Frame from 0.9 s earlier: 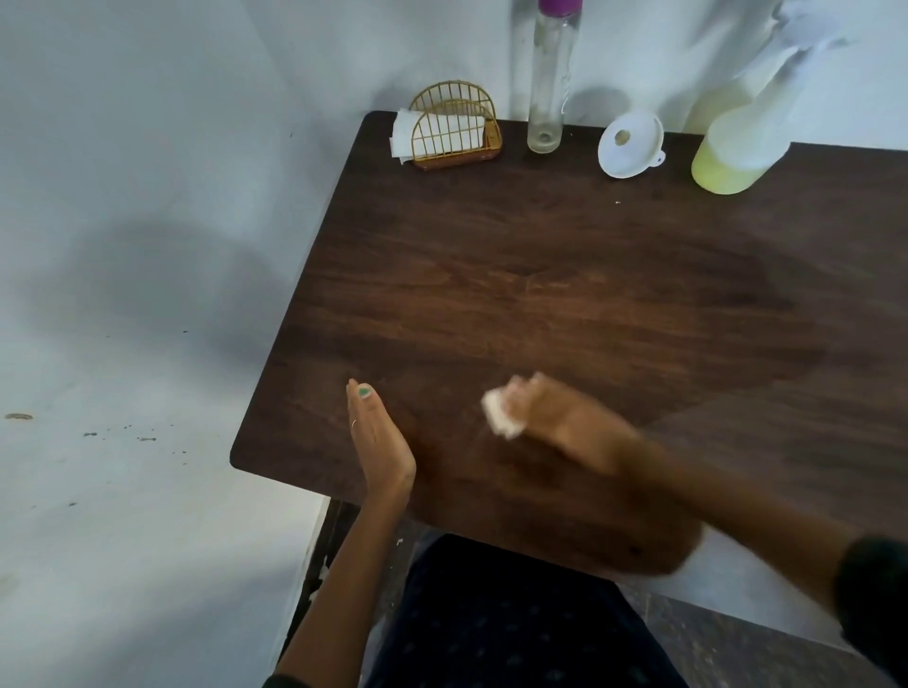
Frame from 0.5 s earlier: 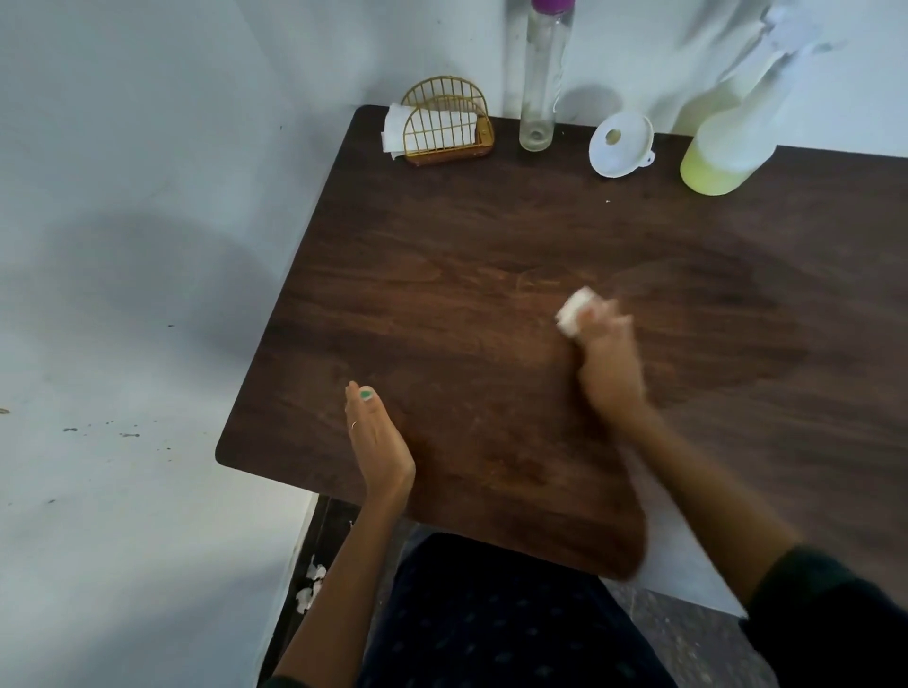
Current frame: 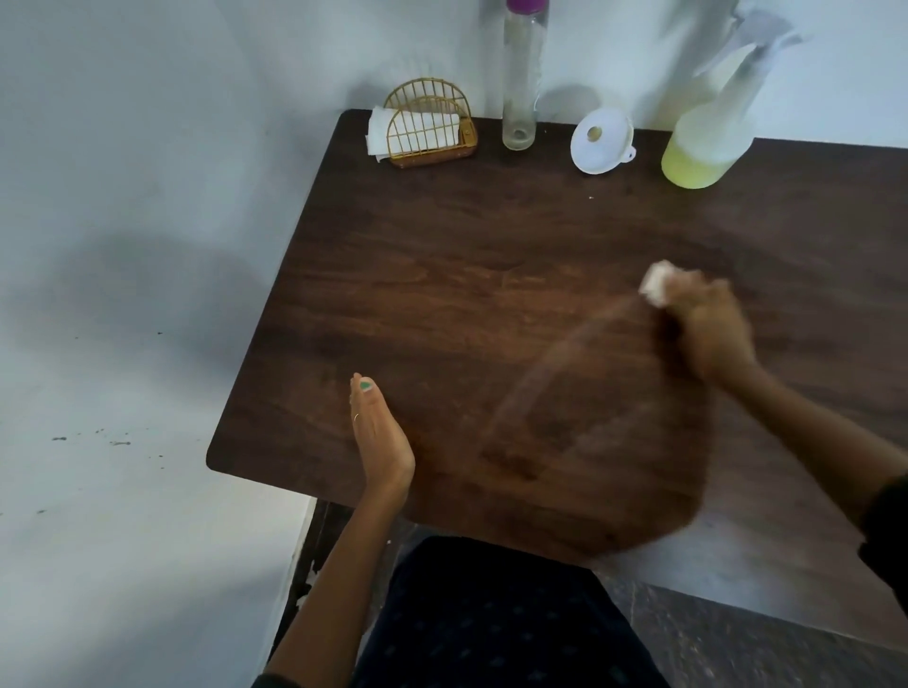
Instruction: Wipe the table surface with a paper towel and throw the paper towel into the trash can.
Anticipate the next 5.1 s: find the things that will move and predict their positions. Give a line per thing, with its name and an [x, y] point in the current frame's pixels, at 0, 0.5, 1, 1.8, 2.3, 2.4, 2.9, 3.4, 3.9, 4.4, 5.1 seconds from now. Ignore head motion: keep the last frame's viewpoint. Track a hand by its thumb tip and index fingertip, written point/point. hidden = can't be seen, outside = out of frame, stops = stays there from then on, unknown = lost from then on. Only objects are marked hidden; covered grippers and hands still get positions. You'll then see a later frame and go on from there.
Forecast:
folded white paper towel: [658, 284] [493, 488] [752, 342] [849, 340] [378, 274] [307, 324] [646, 320] [508, 454] [689, 431] [895, 425] outside
left hand: [371, 382]/[355, 377] [406, 370]/[392, 363] [431, 377]/[413, 368] [439, 380]/[423, 366] [320, 363]/[310, 348] [302, 355]/[287, 333] [376, 324]/[371, 302] [503, 360]/[487, 341] [666, 435]/[693, 427] [881, 426]/[894, 413] outside
right hand: [684, 309]/[669, 288] [525, 498]/[501, 478] [760, 371]/[753, 353] [797, 349]/[851, 356] [356, 318]/[395, 274] [315, 370]/[321, 323] [639, 339]/[656, 324] [509, 471]/[510, 466] [679, 444]/[688, 432] [905, 425]/[876, 408] outside

